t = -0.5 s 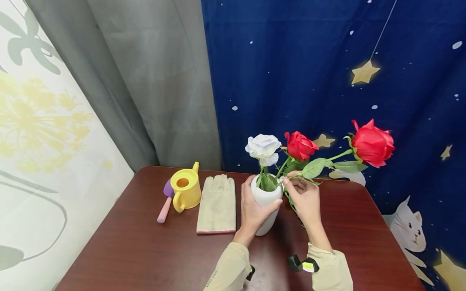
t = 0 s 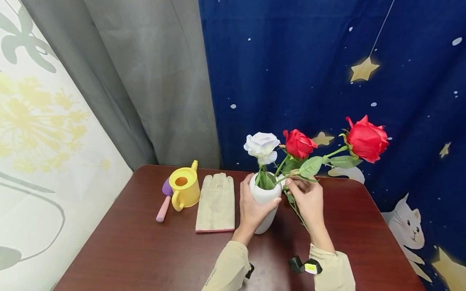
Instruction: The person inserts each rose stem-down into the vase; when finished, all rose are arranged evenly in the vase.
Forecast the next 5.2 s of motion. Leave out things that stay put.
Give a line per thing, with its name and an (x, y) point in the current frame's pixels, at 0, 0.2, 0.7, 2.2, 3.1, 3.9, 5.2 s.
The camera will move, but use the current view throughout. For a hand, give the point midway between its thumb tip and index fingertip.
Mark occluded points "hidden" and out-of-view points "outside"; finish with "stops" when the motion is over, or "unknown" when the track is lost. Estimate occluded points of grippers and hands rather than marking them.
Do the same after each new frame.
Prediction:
large red rose: (360, 143) (359, 145) (347, 147) (314, 150) (308, 154) (302, 157) (302, 157)
right hand: (285, 177) (284, 174) (280, 179) (278, 175) (280, 177) (294, 187) (293, 214)

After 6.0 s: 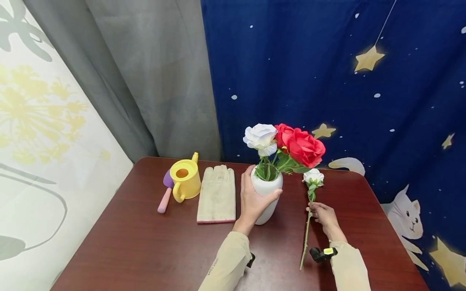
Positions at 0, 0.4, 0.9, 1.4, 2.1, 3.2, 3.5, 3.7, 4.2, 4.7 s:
white rose: (313, 183) (318, 195) (339, 207) (354, 215) (374, 208) (396, 204) (408, 201) (414, 194) (426, 174) (424, 153)
right hand: (306, 206) (304, 215) (314, 220) (328, 221) (346, 204) (351, 193) (354, 190) (354, 185) (354, 173) (343, 162)

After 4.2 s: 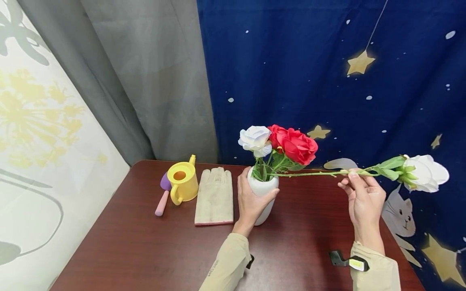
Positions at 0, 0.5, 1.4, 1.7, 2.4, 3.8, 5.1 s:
white rose: (415, 172) (413, 152) (379, 154) (374, 152) (351, 149) (326, 148) (308, 156)
right hand: (347, 173) (337, 161) (311, 166) (306, 167) (290, 169) (275, 172) (275, 167)

